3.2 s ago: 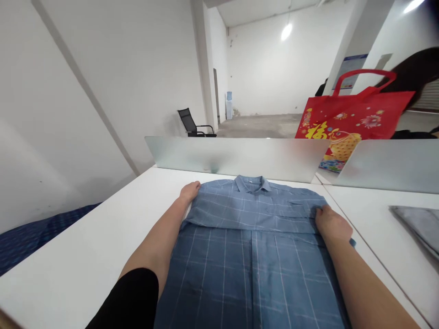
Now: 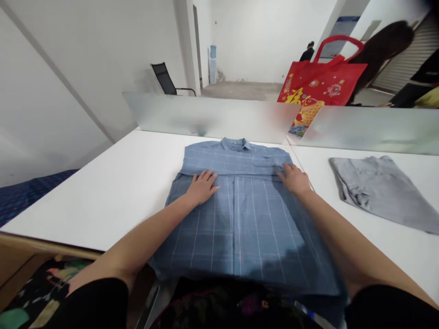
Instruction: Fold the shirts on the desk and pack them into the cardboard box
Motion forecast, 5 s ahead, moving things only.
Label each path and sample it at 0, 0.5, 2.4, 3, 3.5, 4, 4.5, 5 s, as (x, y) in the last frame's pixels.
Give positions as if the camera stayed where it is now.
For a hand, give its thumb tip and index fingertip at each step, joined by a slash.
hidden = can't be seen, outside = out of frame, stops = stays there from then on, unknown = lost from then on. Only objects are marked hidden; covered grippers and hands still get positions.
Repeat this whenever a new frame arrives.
blue checked shirt: (237, 210) (235, 212) (254, 260) (246, 195) (245, 195) (246, 194) (238, 194) (237, 195)
left hand: (217, 187)/(216, 176) (183, 246)/(188, 226) (109, 241)/(114, 227) (192, 172)/(190, 168) (196, 165)/(194, 167) (192, 152)/(193, 154) (192, 163)/(188, 172) (181, 183)/(176, 189)
right hand: (278, 175)/(281, 168) (314, 248)/(310, 230) outside (307, 174)/(308, 174) (302, 179)/(304, 180) (306, 171)/(305, 173) (293, 169)/(295, 175) (304, 179)/(303, 188)

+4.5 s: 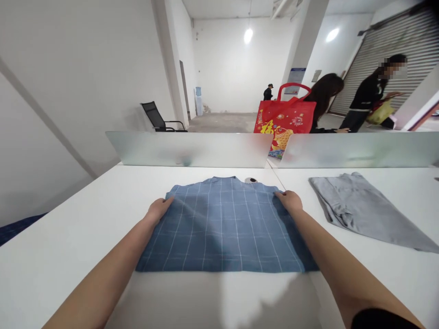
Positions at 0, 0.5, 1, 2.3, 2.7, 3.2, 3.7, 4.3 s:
blue checked shirt: (225, 227) (223, 229) (227, 240) (230, 246) (230, 247) (225, 250) (227, 249) (227, 244)
left hand: (174, 197)/(170, 207) (160, 222)/(154, 230) (145, 261)/(144, 258) (215, 206)/(218, 200) (217, 201)/(218, 193) (218, 199)/(218, 191) (218, 200)/(217, 192) (198, 203)/(199, 194)
right hand: (277, 193)/(280, 198) (288, 203)/(289, 212) (318, 257)/(316, 258) (239, 207)/(243, 197) (238, 207)/(242, 197) (223, 205)/(224, 195) (259, 201)/(264, 195) (272, 212)/(276, 204)

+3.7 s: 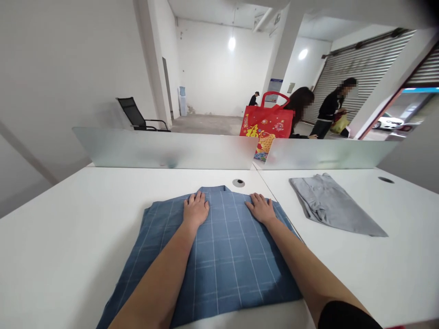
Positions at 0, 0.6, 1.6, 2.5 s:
blue checked shirt: (216, 251) (217, 246) (219, 243) (176, 248)
left hand: (206, 202)/(205, 194) (186, 206)/(187, 197) (220, 232)/(214, 216) (122, 235)/(131, 238)
right hand: (247, 201)/(251, 195) (258, 211)/(261, 203) (280, 232)/(288, 230) unknown

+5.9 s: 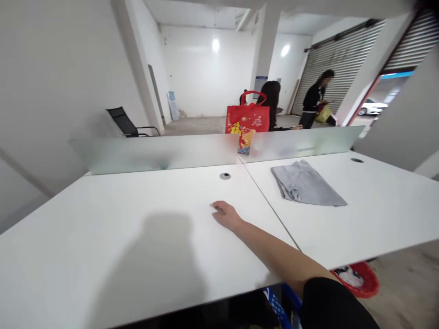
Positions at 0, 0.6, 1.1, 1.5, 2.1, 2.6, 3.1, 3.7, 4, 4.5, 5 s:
light grey button-up shirt: (305, 185) (312, 182) (306, 182) (291, 179) (197, 190) (185, 256) (186, 224) (187, 236) (173, 250) (164, 258) (185, 200)
right hand: (216, 213)/(213, 206) (286, 194)/(286, 189) (293, 193)/(293, 193) (277, 182)/(274, 184) (245, 182)/(238, 182) (246, 189)/(250, 196) (280, 174)/(279, 182) (243, 208)/(242, 212) (241, 192)/(240, 189) (250, 202)/(243, 195) (236, 144)/(238, 135)

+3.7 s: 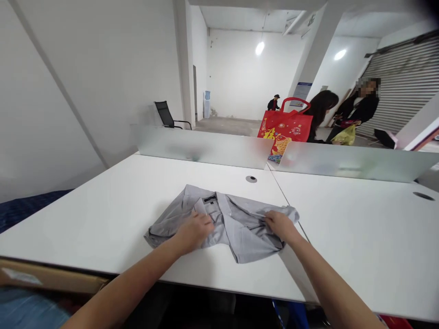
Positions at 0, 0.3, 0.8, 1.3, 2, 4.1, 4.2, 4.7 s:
light grey button-up shirt: (223, 224) (217, 230) (219, 233) (222, 193) (218, 215) (232, 223) stops
left hand: (209, 233)/(209, 236) (212, 274)/(213, 273) (170, 213)/(175, 215) (196, 139)/(196, 128) (229, 213)/(237, 206) (202, 213)/(203, 209) (197, 204)/(199, 199) (181, 237)/(190, 234)
right hand: (268, 215)/(265, 219) (270, 199)/(268, 196) (279, 210)/(272, 202) (272, 151)/(275, 142) (251, 214)/(248, 220) (303, 192)/(304, 197) (291, 198)/(292, 202) (273, 263)/(268, 268)

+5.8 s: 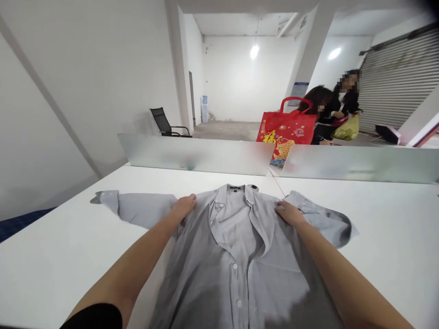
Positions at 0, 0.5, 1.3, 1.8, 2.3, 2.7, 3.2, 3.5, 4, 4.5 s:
light grey button-up shirt: (237, 258) (229, 242) (237, 261) (237, 265) (238, 268) (235, 263) (237, 262) (235, 265) (233, 244) (231, 244)
left hand: (193, 202)/(194, 200) (185, 165)/(185, 166) (165, 241)/(158, 248) (164, 301)/(162, 282) (146, 311)/(147, 288) (224, 261)/(227, 246) (232, 256)/(232, 235) (232, 245)/(231, 232) (226, 216)/(230, 218) (227, 215)/(230, 218)
right hand: (278, 209)/(277, 206) (273, 177)/(272, 176) (300, 252)/(309, 264) outside/(328, 306) unknown

